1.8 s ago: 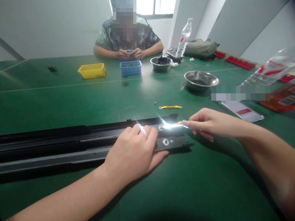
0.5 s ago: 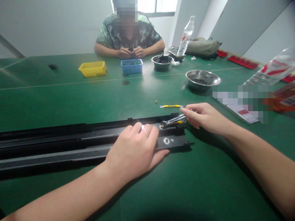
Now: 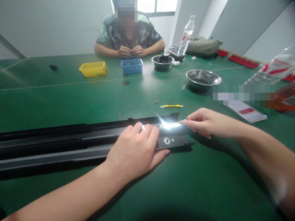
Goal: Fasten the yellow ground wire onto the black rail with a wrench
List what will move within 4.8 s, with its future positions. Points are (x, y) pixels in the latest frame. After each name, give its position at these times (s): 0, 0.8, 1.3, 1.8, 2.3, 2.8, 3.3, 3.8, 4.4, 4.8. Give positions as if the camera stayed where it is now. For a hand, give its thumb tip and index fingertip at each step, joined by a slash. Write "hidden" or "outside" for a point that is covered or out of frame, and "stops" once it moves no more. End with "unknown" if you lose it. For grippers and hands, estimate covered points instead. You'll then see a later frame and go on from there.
silver wrench: (175, 125) (178, 124) (180, 116) (177, 119) (176, 125) (177, 124) (180, 120) (178, 118) (176, 124) (178, 125)
right hand: (180, 126)/(197, 134) (183, 123)/(203, 133) (185, 108)/(198, 121) (180, 111)/(192, 121) (180, 125)/(197, 132) (184, 127)/(202, 134) (185, 116)/(197, 125) (182, 111)/(194, 122) (182, 124)/(200, 132) (185, 127)/(203, 134)

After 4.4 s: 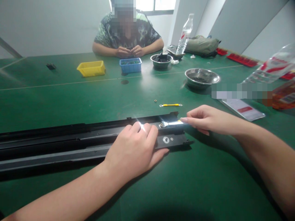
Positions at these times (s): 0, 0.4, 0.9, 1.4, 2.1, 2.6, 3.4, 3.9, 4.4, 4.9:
silver wrench: (175, 123) (176, 124) (182, 115) (178, 117) (176, 124) (177, 123) (181, 115) (176, 118) (175, 124) (180, 121)
right hand: (180, 123)/(198, 130) (184, 126)/(202, 133) (186, 107)/(200, 119) (182, 106)/(195, 120) (182, 127)/(197, 133) (183, 124)/(200, 133) (186, 103)/(199, 118) (180, 107)/(191, 121) (180, 125)/(198, 133) (183, 118)/(201, 128)

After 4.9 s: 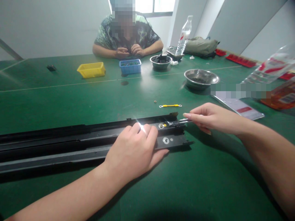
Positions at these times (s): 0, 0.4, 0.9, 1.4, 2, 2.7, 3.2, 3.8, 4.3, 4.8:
silver wrench: (180, 122) (179, 115) (176, 119) (176, 125) (180, 118) (176, 121) (175, 124) (180, 122) (177, 115) (174, 116)
right hand: (183, 119)/(200, 129) (185, 104)/(199, 119) (178, 111)/(193, 123) (182, 126)/(199, 133) (185, 112)/(198, 122) (180, 117)/(194, 126) (183, 126)/(200, 134) (184, 118)/(198, 127) (183, 103)/(193, 116) (177, 105)/(189, 117)

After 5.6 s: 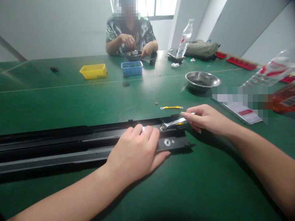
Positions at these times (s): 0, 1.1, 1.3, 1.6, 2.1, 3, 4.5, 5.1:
silver wrench: (176, 122) (180, 126) (182, 122) (184, 117) (178, 118) (177, 121) (181, 122) (182, 120)
right hand: (179, 116)/(193, 126) (186, 127)/(204, 136) (185, 118)/(201, 127) (187, 105)/(200, 120) (182, 108)/(193, 122) (179, 110)/(191, 122) (187, 118)/(198, 129) (187, 116)/(192, 123)

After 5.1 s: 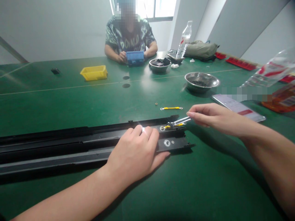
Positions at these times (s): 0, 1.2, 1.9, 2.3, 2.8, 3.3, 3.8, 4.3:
silver wrench: (181, 121) (175, 120) (176, 120) (177, 121) (176, 127) (180, 126) (179, 116) (176, 119)
right hand: (186, 116)/(191, 123) (179, 108)/(187, 119) (179, 107)/(191, 119) (178, 112)/(192, 122) (183, 128)/(200, 133) (183, 125)/(201, 132) (187, 105)/(196, 118) (181, 108)/(191, 121)

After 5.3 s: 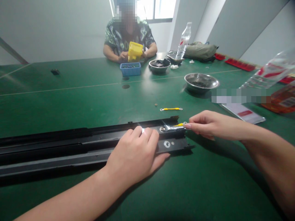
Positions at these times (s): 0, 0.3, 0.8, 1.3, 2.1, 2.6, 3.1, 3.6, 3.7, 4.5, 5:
silver wrench: (176, 128) (177, 128) (180, 122) (179, 120) (176, 128) (179, 128) (180, 118) (176, 123) (176, 127) (179, 127) (180, 119)
right hand: (185, 130)/(200, 137) (185, 130)/(201, 137) (186, 118)/(198, 127) (183, 112)/(195, 124) (185, 130)/(198, 137) (186, 130)/(203, 137) (186, 108)/(195, 121) (180, 116)/(193, 126) (182, 126)/(198, 134) (186, 129)/(204, 137) (187, 108)/(199, 122)

